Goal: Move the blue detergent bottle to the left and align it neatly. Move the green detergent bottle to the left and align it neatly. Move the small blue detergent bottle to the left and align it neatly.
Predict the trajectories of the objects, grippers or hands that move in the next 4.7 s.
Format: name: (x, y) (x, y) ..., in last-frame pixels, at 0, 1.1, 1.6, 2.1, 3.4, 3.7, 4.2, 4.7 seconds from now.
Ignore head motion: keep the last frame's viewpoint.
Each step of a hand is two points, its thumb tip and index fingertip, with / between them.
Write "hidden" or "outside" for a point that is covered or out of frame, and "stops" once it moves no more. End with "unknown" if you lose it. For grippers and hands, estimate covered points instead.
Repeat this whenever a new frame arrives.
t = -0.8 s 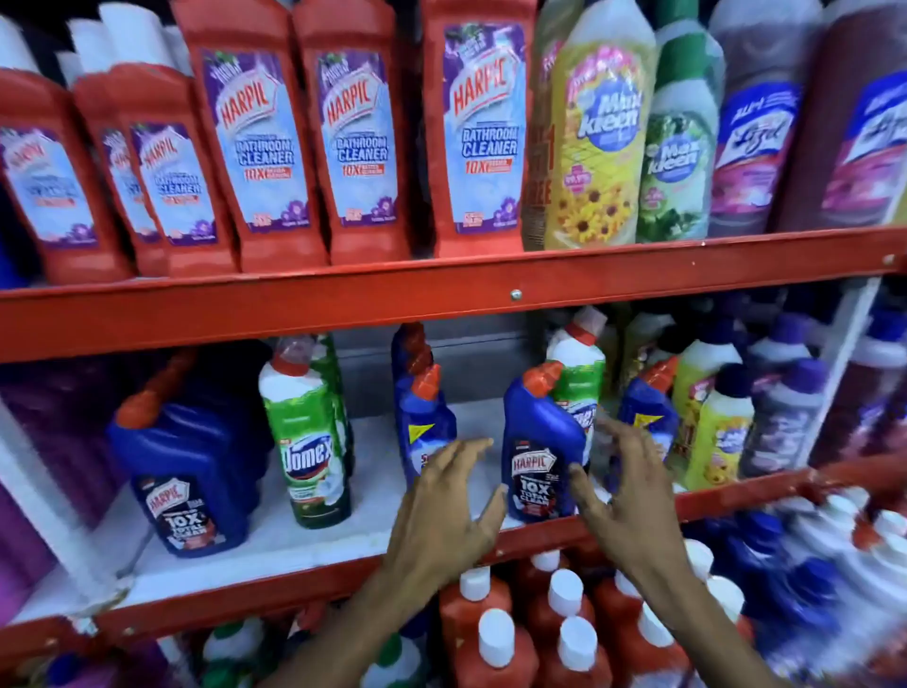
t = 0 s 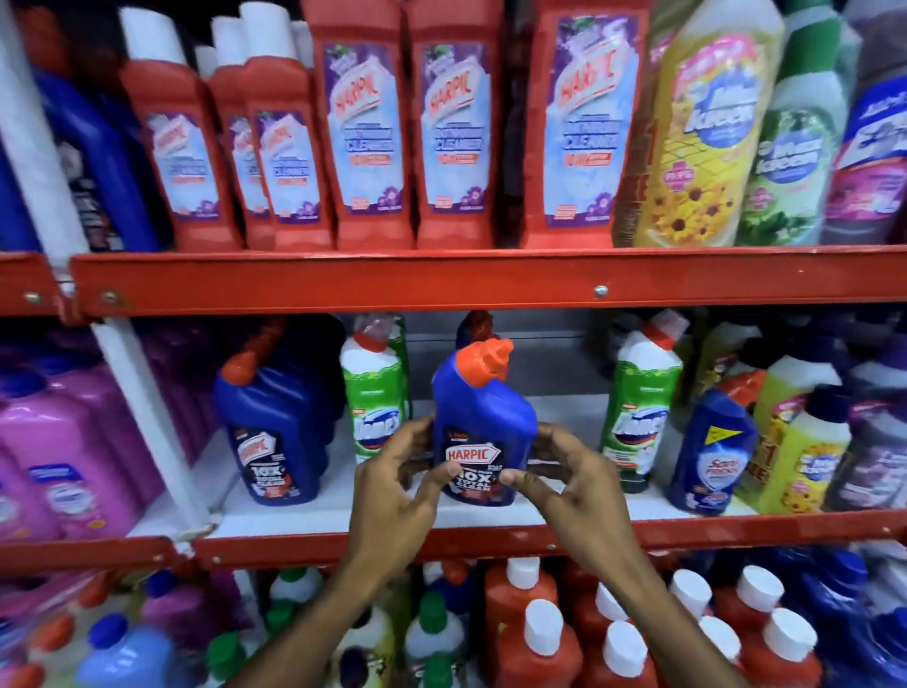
large blue Harpic bottle: (482, 430) (248, 460) stops
green Domex bottle: (641, 404) (641, 404) (641, 404) (641, 404) (394, 434) (376, 430) (365, 432) (365, 432)
left hand: (454, 461)/(453, 412) (223, 493)/(196, 447) (449, 498)/(431, 416) (618, 467)/(597, 399) (397, 477)/(375, 430) (375, 481)/(356, 431) (360, 472)/(336, 416) (580, 494)/(581, 416)
right hand: (503, 477)/(509, 436) (285, 484)/(301, 445) (519, 481)/(522, 422) (659, 484)/(681, 431) (415, 477)/(413, 442) (396, 474)/(395, 448) (429, 459)/(428, 418) (639, 489)/(648, 418)

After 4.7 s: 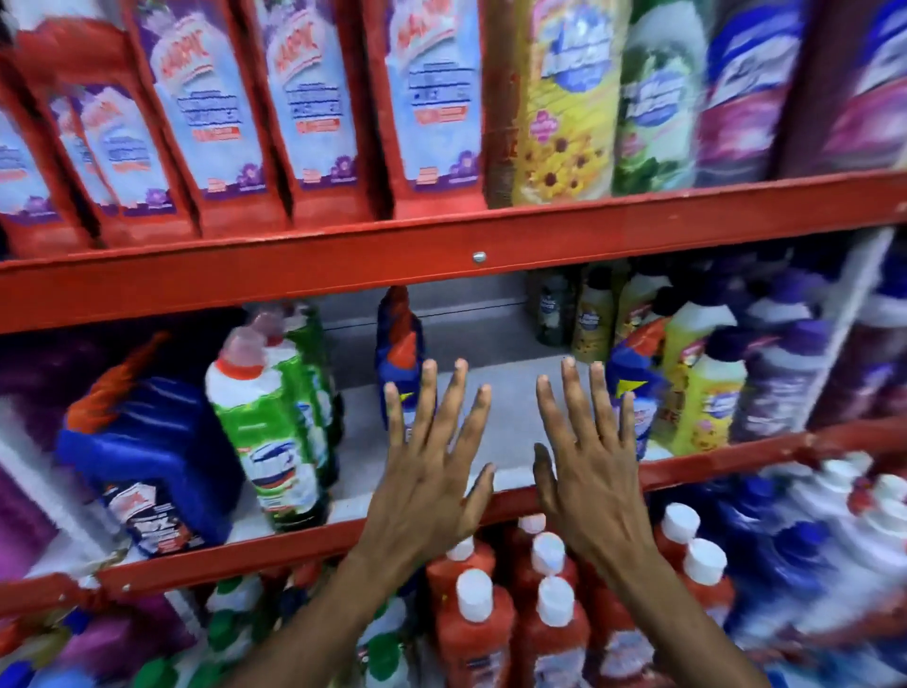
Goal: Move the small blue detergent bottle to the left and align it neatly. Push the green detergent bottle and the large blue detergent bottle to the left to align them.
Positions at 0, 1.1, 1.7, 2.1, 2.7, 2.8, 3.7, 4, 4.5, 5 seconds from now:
small blue Sani Fresh bottle: (636, 392) (513, 399) (411, 440) stops
left hand: (489, 465)/(479, 387) (508, 440)/(495, 404) (406, 475)/(386, 443) (375, 458)/(357, 432) (374, 442)/(420, 432) (374, 442)/(422, 434) (243, 511)/(249, 491) (258, 500)/(246, 470) (258, 475)/(275, 452) (245, 482)/(250, 455)
right hand: (548, 451)/(549, 380) (540, 435)/(535, 403) (433, 468)/(430, 444) (455, 445)/(456, 417) (442, 420)/(421, 417) (441, 419)/(417, 419) (355, 471)/(337, 452) (320, 467)/(337, 442) (303, 456)/(300, 443) (324, 458)/(326, 434)

